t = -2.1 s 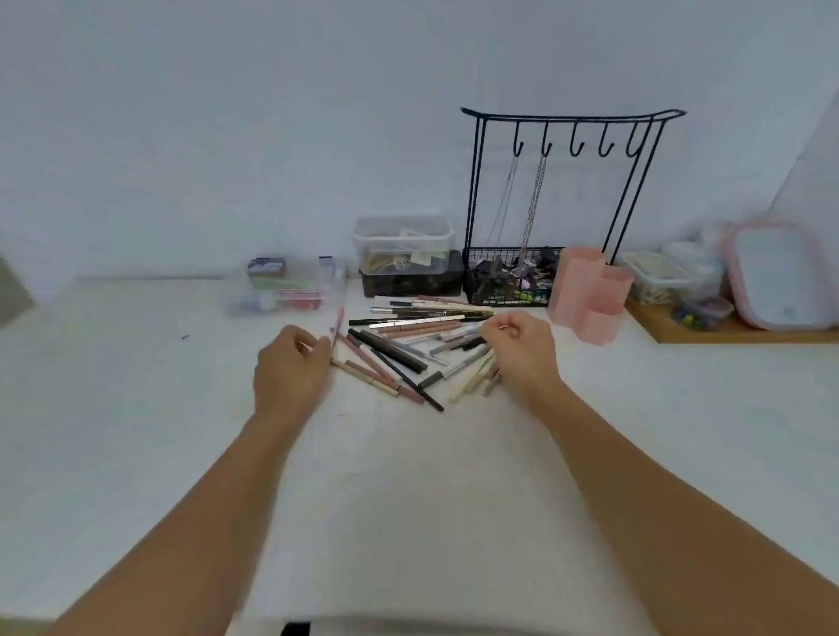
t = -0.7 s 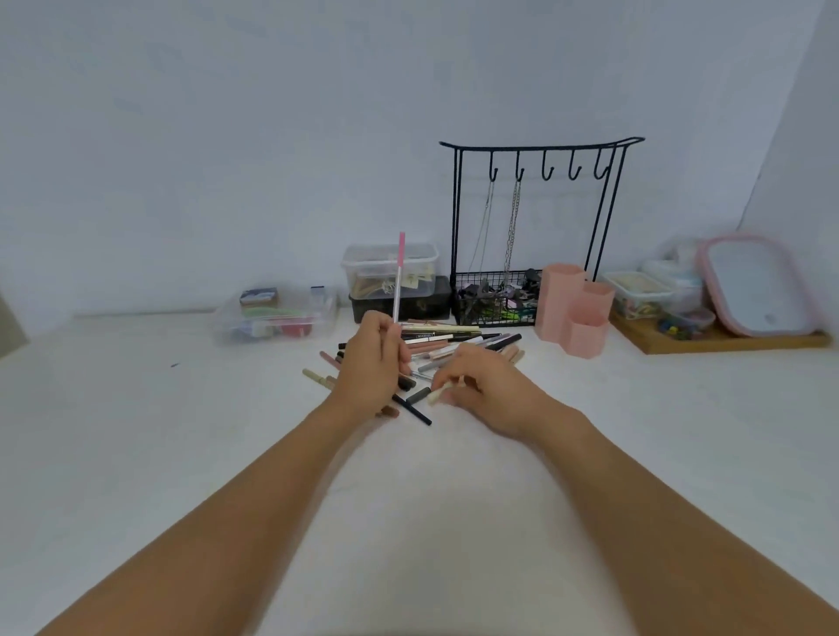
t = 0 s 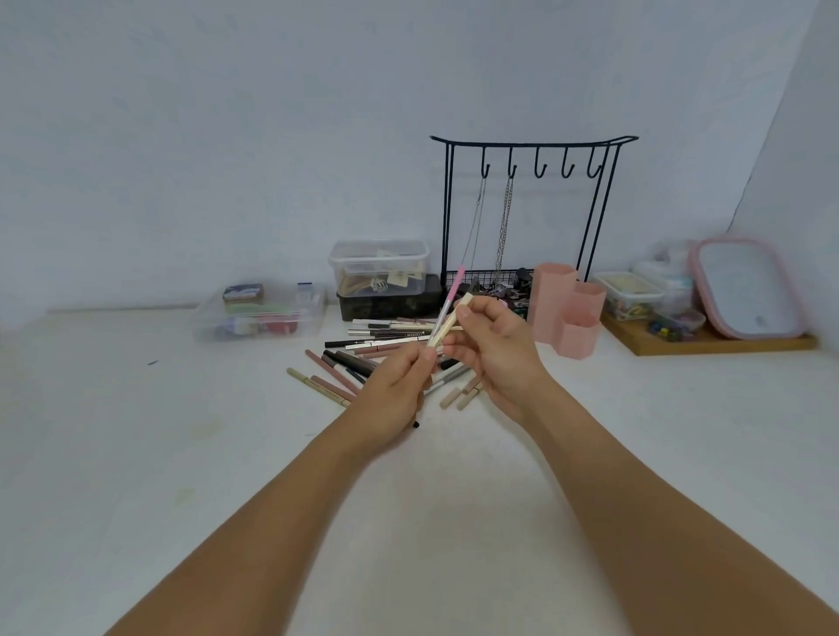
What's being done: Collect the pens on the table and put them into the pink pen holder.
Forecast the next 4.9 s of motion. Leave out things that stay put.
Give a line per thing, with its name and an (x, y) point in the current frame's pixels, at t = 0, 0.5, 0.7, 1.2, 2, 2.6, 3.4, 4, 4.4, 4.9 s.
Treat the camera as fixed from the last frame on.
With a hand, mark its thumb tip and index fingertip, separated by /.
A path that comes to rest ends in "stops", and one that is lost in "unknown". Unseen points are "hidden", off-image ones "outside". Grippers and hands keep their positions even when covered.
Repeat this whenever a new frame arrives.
white pen with pink cap: (447, 304) (394, 303) (391, 305) (395, 311) (420, 307) (400, 295) (392, 292) stops
cream pen: (450, 321) (402, 314) (399, 320) (402, 328) (424, 327) (401, 314) (393, 315) stops
white pen with beige cap: (458, 392) (458, 392) (456, 391) (461, 381) (445, 327) (393, 310) (386, 308) stops
dusty pink pen: hidden hidden hidden hidden hidden (471, 374) (460, 379) (461, 379) (464, 378) (468, 347)
left hand: (434, 346)/(439, 374) (396, 336)/(415, 348) (386, 338)/(412, 350) (401, 339)/(421, 336) (422, 342)/(446, 346) (409, 324)/(406, 349) stops
right hand: (457, 311)/(455, 311) (481, 369)/(460, 365) (469, 383)/(452, 377) (468, 380)/(455, 379) (450, 308)/(447, 309) (464, 344)/(461, 336) (467, 382)/(456, 378) (466, 381)/(457, 378) (468, 381)/(460, 376) (464, 349)/(455, 350)

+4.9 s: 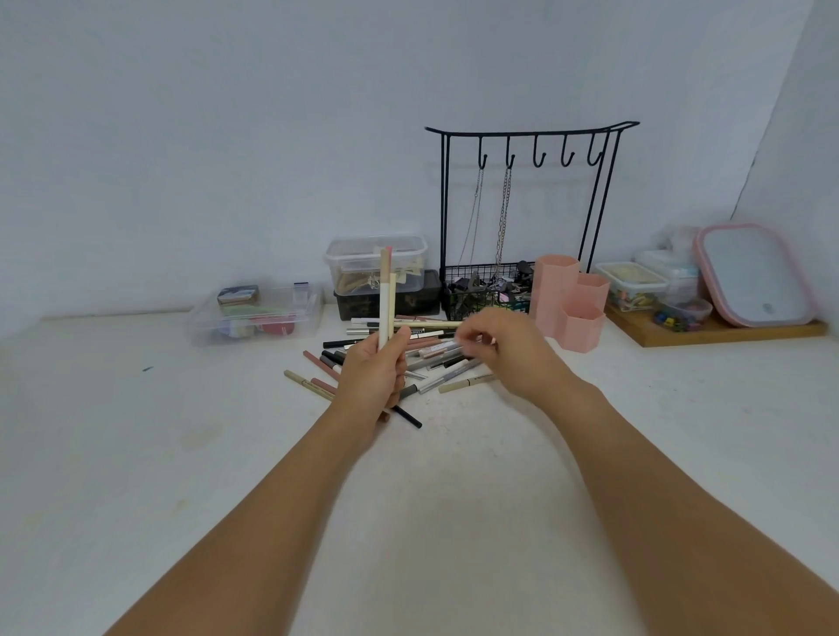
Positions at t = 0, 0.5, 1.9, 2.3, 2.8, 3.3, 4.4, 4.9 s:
white pen with pink cap: (389, 288) (431, 295) (366, 288) (359, 287) (359, 283) (335, 291) (349, 290) (367, 297)
white pen with beige cap: (384, 304) (425, 313) (361, 305) (354, 302) (359, 302) (348, 299) (357, 298) (376, 302)
dusty pink pen: (469, 344) (438, 324) (371, 312) (365, 309) (370, 310) (363, 306) (367, 303) (390, 304)
slim silver-white pen: hidden hidden (453, 370) (455, 329) (443, 290) (372, 337) (361, 295) (380, 296)
white pen with gray cap: (433, 380) (433, 380) (433, 380) (433, 380) (433, 380) (433, 380) hidden (421, 321)
left hand: (405, 328)/(403, 350) (446, 342)/(435, 359) (399, 327)/(382, 359) (394, 325)/(380, 355) (406, 315)/(400, 340) (386, 322)/(396, 360) (387, 316)/(379, 349) (408, 320)/(418, 351)
right hand: (465, 346)/(456, 347) (449, 296)/(445, 299) (483, 362)/(480, 364) (484, 347)/(479, 346) (445, 324)/(441, 319) (438, 361)/(432, 347) (450, 351)/(447, 357) (418, 340)/(418, 333)

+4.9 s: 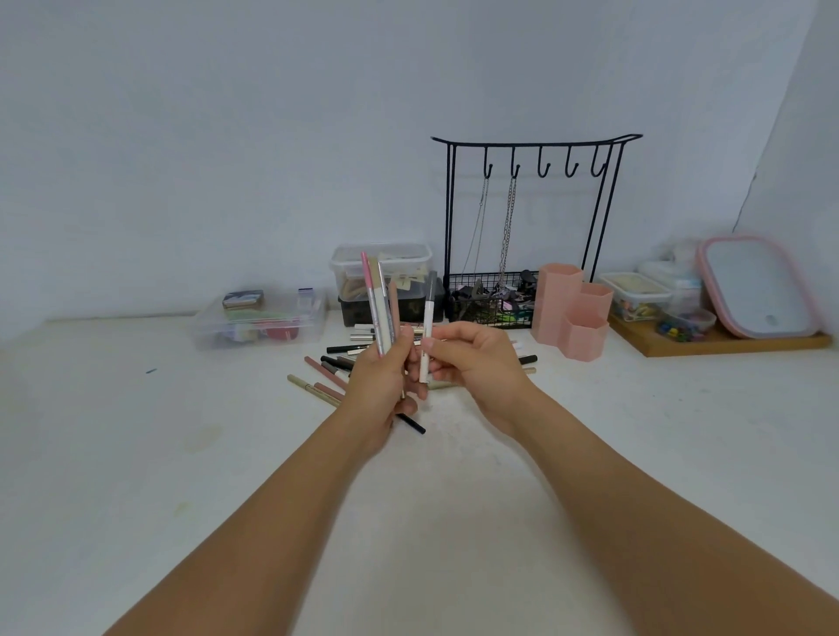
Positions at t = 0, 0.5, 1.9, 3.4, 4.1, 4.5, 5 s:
white pen with gray cap: (427, 325) hidden (380, 313) (386, 321) hidden hidden hidden
thick black pen: (522, 361) (522, 361) (504, 376) (391, 311) (379, 307) stops
left hand: (413, 325)/(422, 357) (415, 320)/(438, 347) (407, 323)/(393, 358) (432, 329)/(413, 352) (416, 324)/(404, 352) (408, 312)/(397, 352) (409, 316)/(400, 355)
right hand: (422, 345)/(422, 339) (419, 366)/(421, 377) (525, 374)/(522, 365) (409, 377)/(408, 364) (493, 370)/(501, 369) (502, 378)/(500, 377) (505, 387)/(497, 379)

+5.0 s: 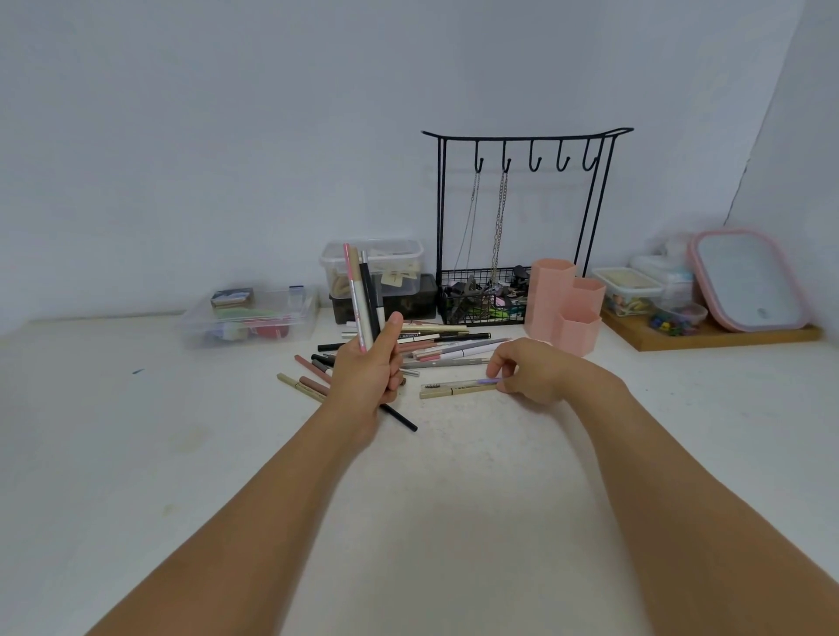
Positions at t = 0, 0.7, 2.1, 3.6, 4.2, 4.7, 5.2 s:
white pen with pink cap: (354, 294) (355, 293) (323, 292) (352, 289) (355, 293) (359, 295) (341, 285)
white pen with beige cap: (361, 299) (365, 300) (332, 297) (362, 299) (366, 303) (369, 305) (350, 301)
thick black pen: (371, 303) (374, 304) (353, 296) (372, 300) (378, 302) (384, 306) (363, 297)
clear lavender pen: (464, 383) (448, 297) (343, 287) hidden hidden hidden hidden
gray and white pen: (450, 362) (450, 362) (434, 323) (383, 305) (389, 308) (393, 310) hidden
white pen: hidden hidden (460, 357) (467, 371) (453, 287) (412, 333) (379, 312)
left hand: (400, 312)/(391, 351) (411, 315)/(399, 348) (380, 302)/(387, 351) (404, 319)/(396, 350) (414, 321)/(407, 351) (417, 319)/(426, 342) (405, 314)/(399, 338)
right hand: (497, 383)/(490, 375) (465, 338)/(466, 329) (476, 337)/(468, 342) (513, 366)/(503, 359) (453, 307)/(452, 302) (414, 354)/(417, 344) (476, 353)/(469, 345)

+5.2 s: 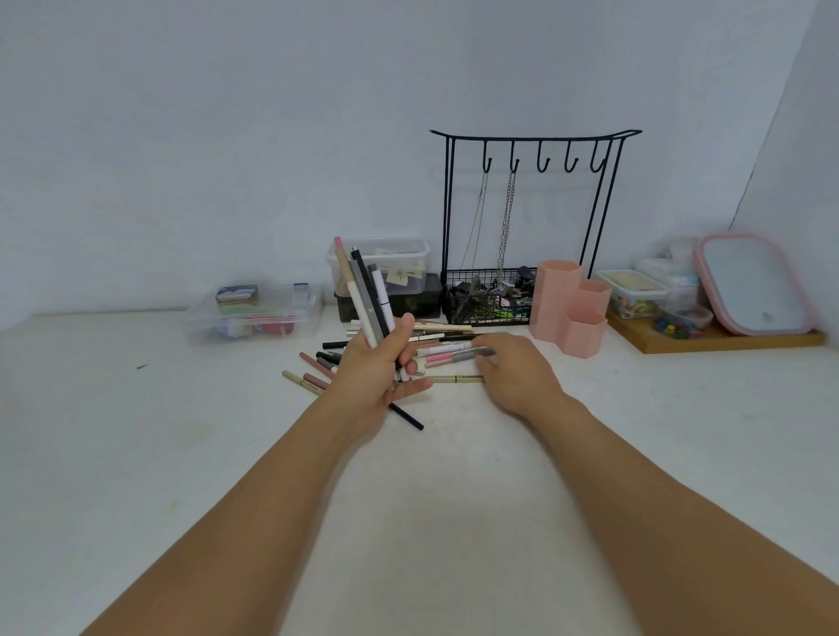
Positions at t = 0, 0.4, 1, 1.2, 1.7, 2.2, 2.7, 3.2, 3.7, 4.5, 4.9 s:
pink pen holder: (569, 308) (569, 308) (569, 308) (569, 308) (569, 308) (569, 308) (569, 308) (556, 328) (564, 343) (564, 343) (555, 347)
white pen with pink cap: (349, 283) (355, 284) (359, 287) (357, 291) (370, 291) (466, 293) (537, 293) (593, 257) (649, 221) (636, 296) (636, 296)
thick black pen: (371, 295) (374, 294) (381, 295) (378, 298) (389, 301) (480, 315) (547, 313) (575, 313) (654, 247) hidden hidden
slim gray pen: (465, 355) (481, 361) (448, 320) (425, 317) (411, 323) hidden hidden hidden hidden hidden hidden
left hand: (413, 313)/(406, 337) (414, 316)/(403, 339) (417, 314)/(413, 345) (416, 316)/(425, 336) (427, 325)/(425, 349) (458, 369)/(471, 339) (451, 371)/(450, 344) (457, 369)/(461, 357) (466, 377)/(474, 367) (461, 375)/(470, 366) (460, 373)/(466, 361)
right hand: (482, 353)/(474, 345) (521, 364)/(507, 357) (444, 321)/(440, 324) (422, 329)/(418, 333) (418, 358)/(413, 370) (417, 328)/(421, 334) (505, 307)/(506, 328) (580, 352)/(578, 344) (606, 232)/(606, 249) (594, 317)/(573, 300) (567, 366)/(579, 339)

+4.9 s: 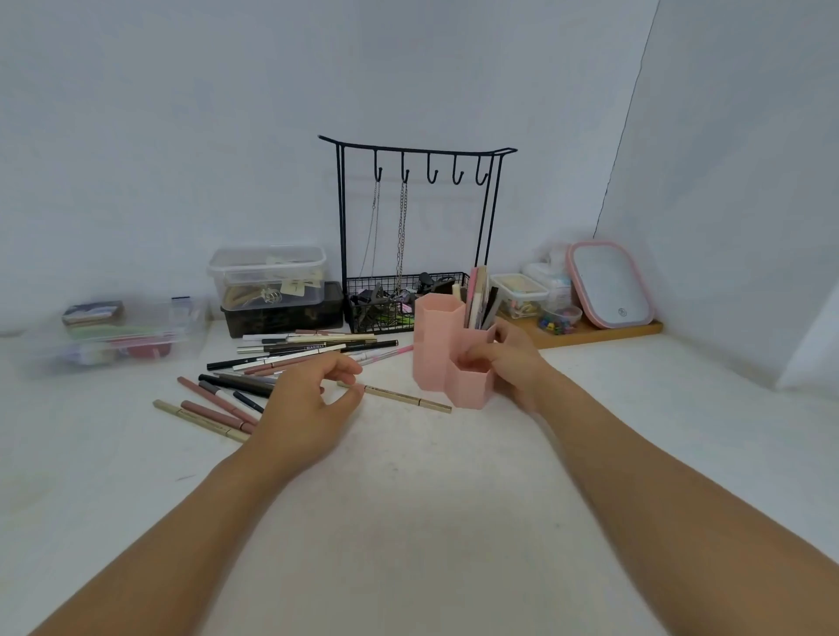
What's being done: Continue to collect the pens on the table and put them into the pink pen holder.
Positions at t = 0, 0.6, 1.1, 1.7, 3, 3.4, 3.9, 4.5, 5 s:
pink pen holder: (451, 351) (479, 351) stops
tan pen: (406, 399) (406, 399) (346, 389) (224, 342) (165, 325) (210, 322) (123, 311) (149, 332) (174, 317)
slim black pen: (249, 403) (249, 403) (249, 403) (249, 403) (239, 402) (188, 324) (101, 318) (129, 328) (155, 324)
dark gray pen: hidden hidden (248, 395) (248, 395) (248, 395) (248, 395) (248, 395) (246, 394) (209, 334)
left hand: (358, 385)/(364, 372) (343, 380)/(346, 366) (220, 402)/(240, 387) (275, 352)/(289, 375) (196, 344)/(226, 362) (263, 341)/(282, 362) (175, 335)/(201, 349) (169, 375)/(201, 368) (208, 337)/(233, 361)
right hand: (463, 369)/(473, 342) (406, 335)/(411, 302) (371, 394)/(381, 377) (287, 356)/(280, 370) (300, 412)/(329, 427) (262, 378)/(254, 394) (296, 396)/(300, 378) (306, 401)/(321, 410) (283, 356)/(290, 386)

